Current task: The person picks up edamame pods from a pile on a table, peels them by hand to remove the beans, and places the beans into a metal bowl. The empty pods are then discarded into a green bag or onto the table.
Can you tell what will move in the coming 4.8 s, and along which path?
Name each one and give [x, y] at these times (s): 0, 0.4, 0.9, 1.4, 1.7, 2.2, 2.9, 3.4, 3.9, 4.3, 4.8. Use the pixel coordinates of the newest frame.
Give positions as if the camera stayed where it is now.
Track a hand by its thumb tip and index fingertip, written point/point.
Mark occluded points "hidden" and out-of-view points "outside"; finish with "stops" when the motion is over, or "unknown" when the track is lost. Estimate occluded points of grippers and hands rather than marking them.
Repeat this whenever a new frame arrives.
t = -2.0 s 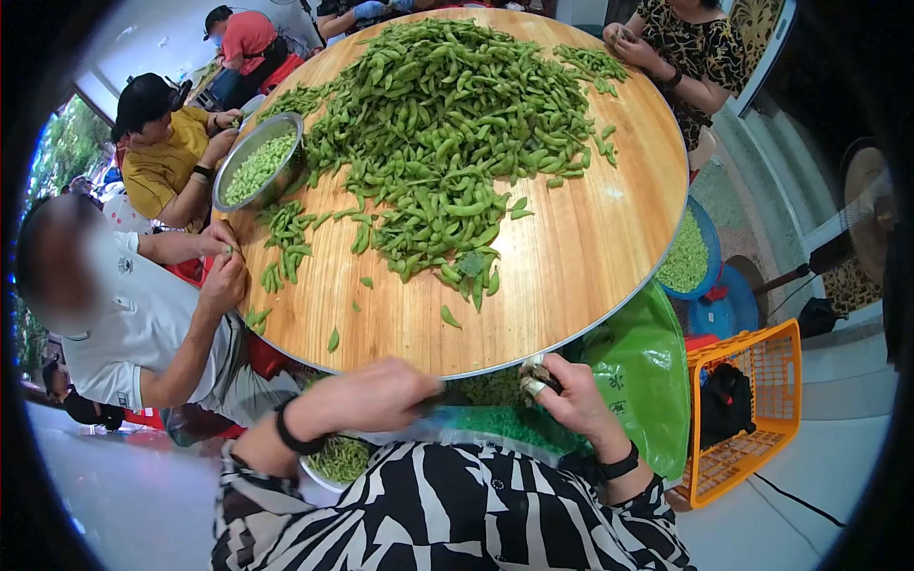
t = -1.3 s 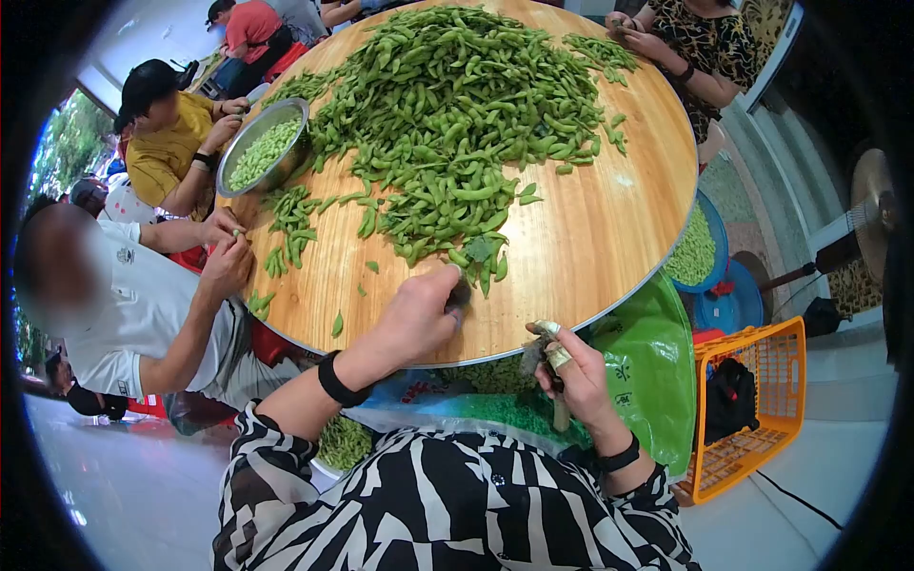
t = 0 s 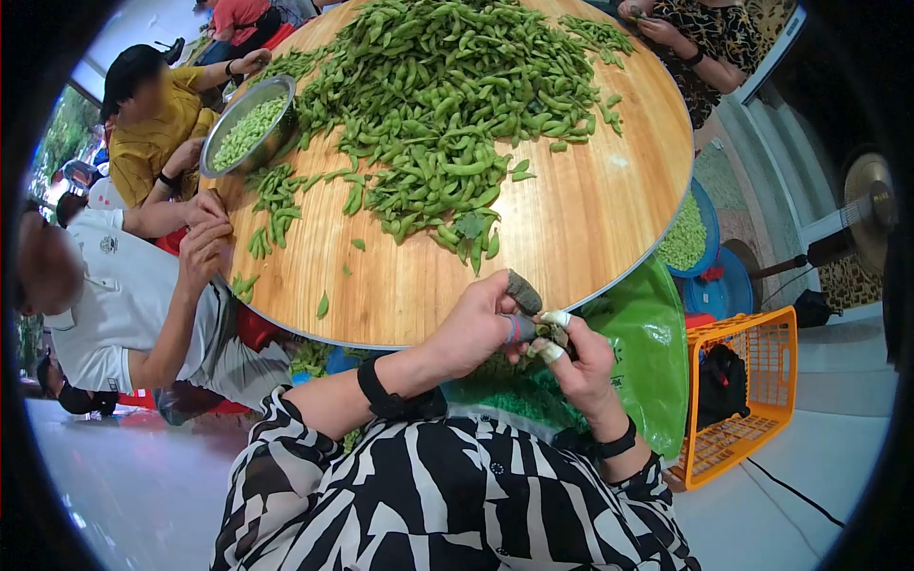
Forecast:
small knife with a pale handle: hidden hidden hidden hidden hidden hidden [567, 384] [551, 371] [550, 384] [560, 395] [556, 396]
large green and blue plastic bag: [617, 383] [617, 383] [535, 391] [513, 393] [507, 395] [618, 377] stops
green edamame pod: hidden hidden hidden hidden hidden hidden hidden [541, 272] [536, 294] [545, 314] [535, 303]
left hand: [530, 322]/[533, 306] [349, 393]/[359, 384] [360, 379]/[377, 364] [294, 378]/[296, 363] [297, 353]/[293, 329] [276, 406]/[270, 395] [454, 200]/[461, 187] [517, 284]/[523, 271] [518, 303]/[532, 287] [520, 304]/[535, 308] [517, 321]/[531, 303]
right hand: [540, 348]/[542, 315] [556, 344]/[551, 328] [539, 349]/[535, 331] [544, 343]/[541, 329] [543, 344]/[539, 329] [559, 331]/[546, 309] [553, 332]/[538, 317] [561, 308]/[541, 273] [554, 319]/[529, 284] [566, 323]/[537, 301] [555, 322]/[528, 298]

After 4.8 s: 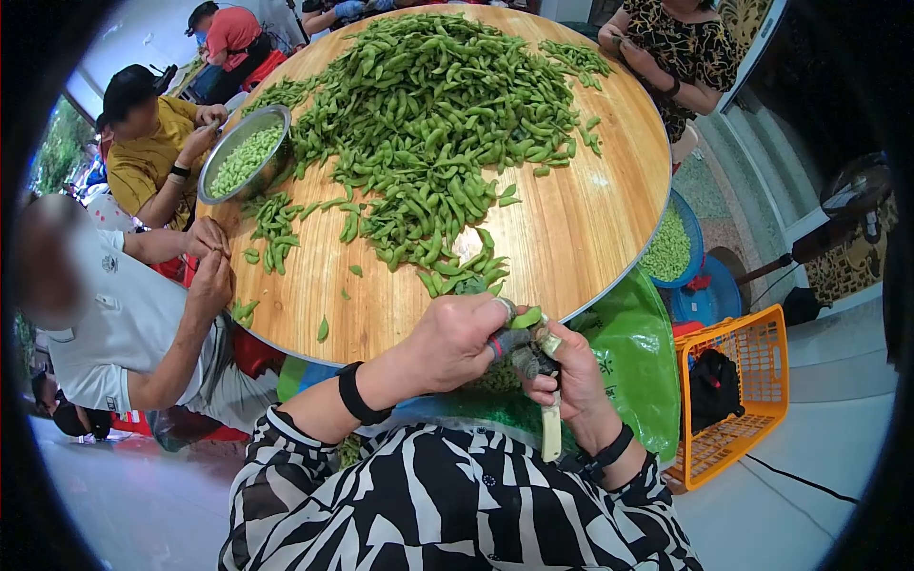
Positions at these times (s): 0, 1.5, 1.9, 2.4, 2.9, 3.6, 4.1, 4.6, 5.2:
green edamame pod: [526, 318] [534, 371] [523, 379] hidden hidden hidden hidden hidden hidden
dark green leaf: [471, 287] [471, 287] [471, 287] [470, 293] [393, 274] hidden hidden hidden hidden
left hand: [509, 335]/[521, 318] [510, 382]/[524, 371] [504, 395]/[513, 372] [438, 331]/[464, 304] [403, 271]/[408, 269] [383, 338]/[376, 330] [489, 244]/[478, 233] [538, 317]/[549, 305] [516, 320]/[527, 307]
right hand: [545, 334]/[518, 314] [543, 385]/[543, 365] [538, 392]/[542, 377] [514, 378]/[517, 359] [525, 366]/[519, 353] [532, 362]/[517, 342] [532, 353]/[515, 330] [554, 333]/[531, 308] [549, 335]/[524, 300]

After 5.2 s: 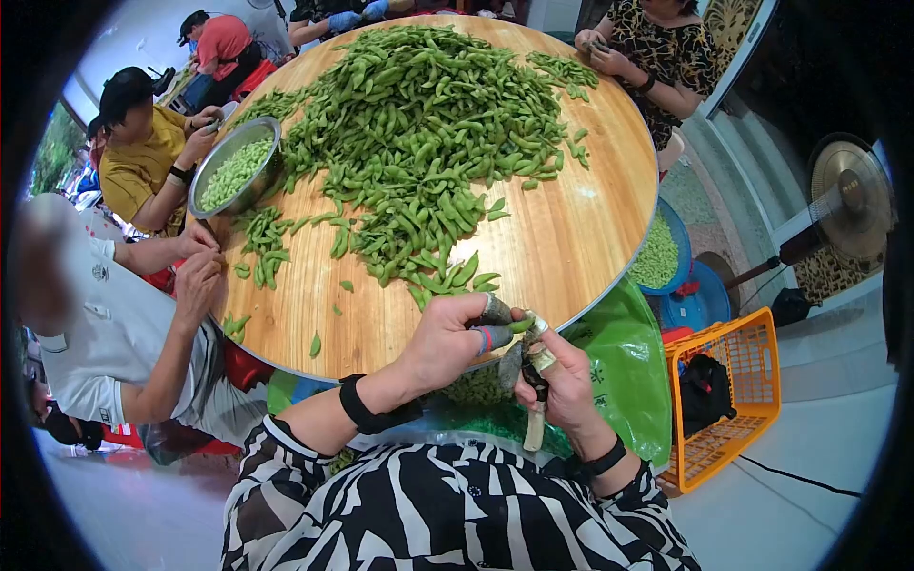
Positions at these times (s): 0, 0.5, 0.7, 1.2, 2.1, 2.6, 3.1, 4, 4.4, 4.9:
small knife with a pale handle: [538, 403] [548, 407] [550, 409] [554, 420] [550, 411] [542, 411] hidden hidden [545, 399] [531, 408]
green edamame pod: [520, 325] [523, 336] [521, 331] [518, 349] [514, 338] [510, 327] [513, 350] [510, 368] hidden hidden
left hand: [507, 334]/[517, 321] [503, 333]/[515, 325] [509, 343]/[518, 322] [492, 361]/[506, 345] [478, 354]/[505, 324] [494, 336]/[509, 321] [489, 366]/[506, 349] [484, 399]/[500, 369] [320, 414]/[329, 402] [470, 301]/[472, 293]
right hand: [539, 348]/[514, 315] [544, 350]/[514, 327] [543, 350]/[520, 320] [536, 353]/[507, 332] [532, 348]/[503, 325] [529, 344]/[503, 318] [516, 357]/[514, 346] [513, 382]/[521, 359] [537, 356]/[521, 342] [544, 343]/[515, 337]

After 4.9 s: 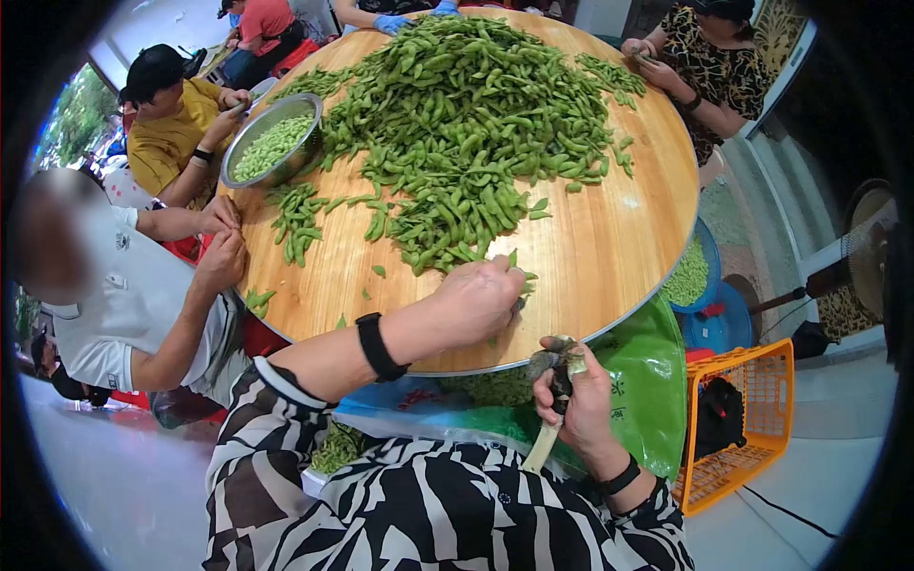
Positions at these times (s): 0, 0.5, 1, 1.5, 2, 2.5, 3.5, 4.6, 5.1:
green edamame pod: hidden [548, 301] [529, 334] [532, 331] [537, 347] [537, 338] [536, 357] hidden hidden
left hand: [506, 300]/[508, 292] [528, 315]/[535, 308] [516, 344]/[528, 307] [520, 341]/[525, 298] [518, 342]/[529, 304] [509, 349]/[529, 326] [515, 351]/[521, 360] [519, 328]/[525, 312] [541, 336]/[538, 327]
right hand: [577, 351]/[548, 341] [565, 346]/[547, 316] [552, 348]/[530, 320] [549, 351]/[529, 320] [559, 358]/[529, 335] [556, 347]/[529, 326] [526, 372]/[541, 354] [560, 366]/[539, 354] [561, 350]/[538, 347]

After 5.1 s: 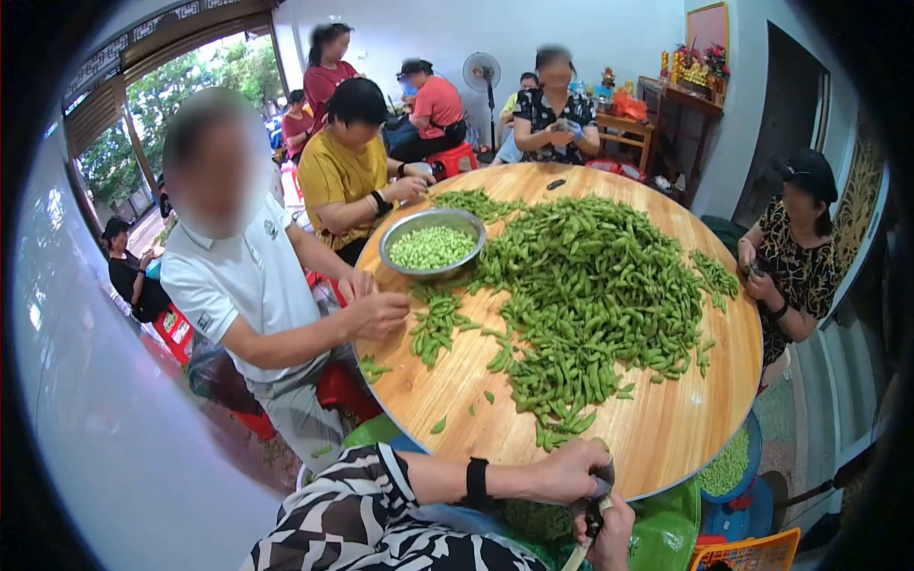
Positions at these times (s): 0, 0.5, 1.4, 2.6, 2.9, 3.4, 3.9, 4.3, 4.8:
green edamame pod: [603, 443] [603, 443] [603, 443] [608, 470] [609, 476] [600, 475] [599, 486] [589, 502] hidden
left hand: [597, 485]/[598, 478] [594, 476]/[595, 462] [584, 481]/[592, 457] [599, 450]/[608, 439] [604, 476]/[612, 459] [594, 478]/[601, 456] [592, 474]/[600, 455] [579, 501]/[593, 487] [540, 450]/[551, 444]
right hand: [605, 499]/[589, 493] [603, 494]/[585, 494] [594, 495]/[591, 471] [613, 505]/[599, 491] [617, 495]/[613, 471] [609, 491]/[603, 467] [599, 500]/[597, 477] [585, 515]/[593, 492] [583, 517]/[582, 494]

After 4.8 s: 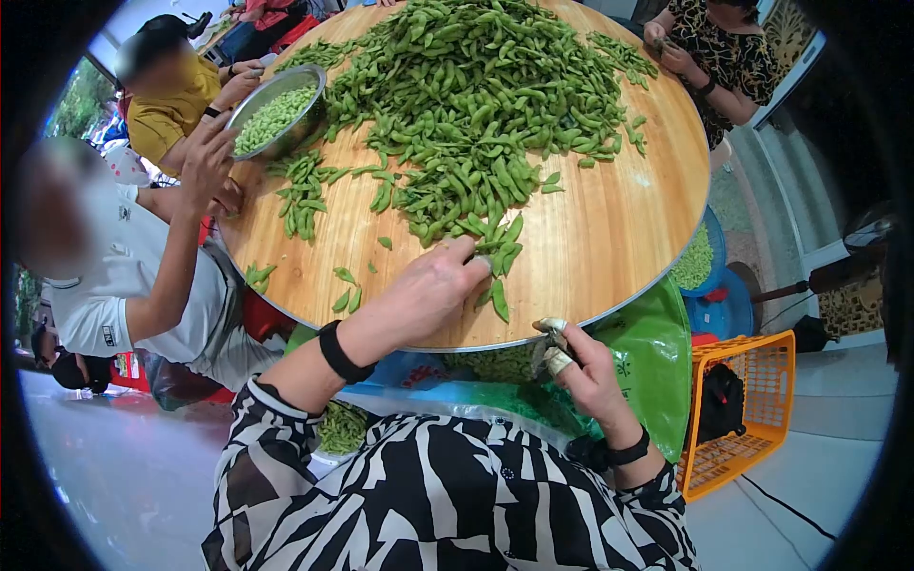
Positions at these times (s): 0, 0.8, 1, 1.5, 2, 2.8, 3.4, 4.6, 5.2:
green edamame pod: [500, 300] [543, 295] [543, 299] [546, 310] [545, 306] [545, 314] [538, 346] hidden hidden
left hand: [466, 288]/[476, 276] [537, 307]/[536, 266] [536, 311]/[534, 268] [535, 316]/[533, 275] [524, 318]/[541, 296] [529, 307]/[524, 312] [508, 352]/[513, 359] [516, 301]/[521, 293] [517, 301]/[511, 277]
right hand: [554, 358]/[541, 327] [563, 319]/[539, 287] [564, 321]/[538, 290] [562, 323]/[537, 298] [558, 324]/[536, 301] [538, 331]/[545, 309] [542, 357]/[551, 347] [551, 325]/[526, 298] [554, 318]/[529, 291]

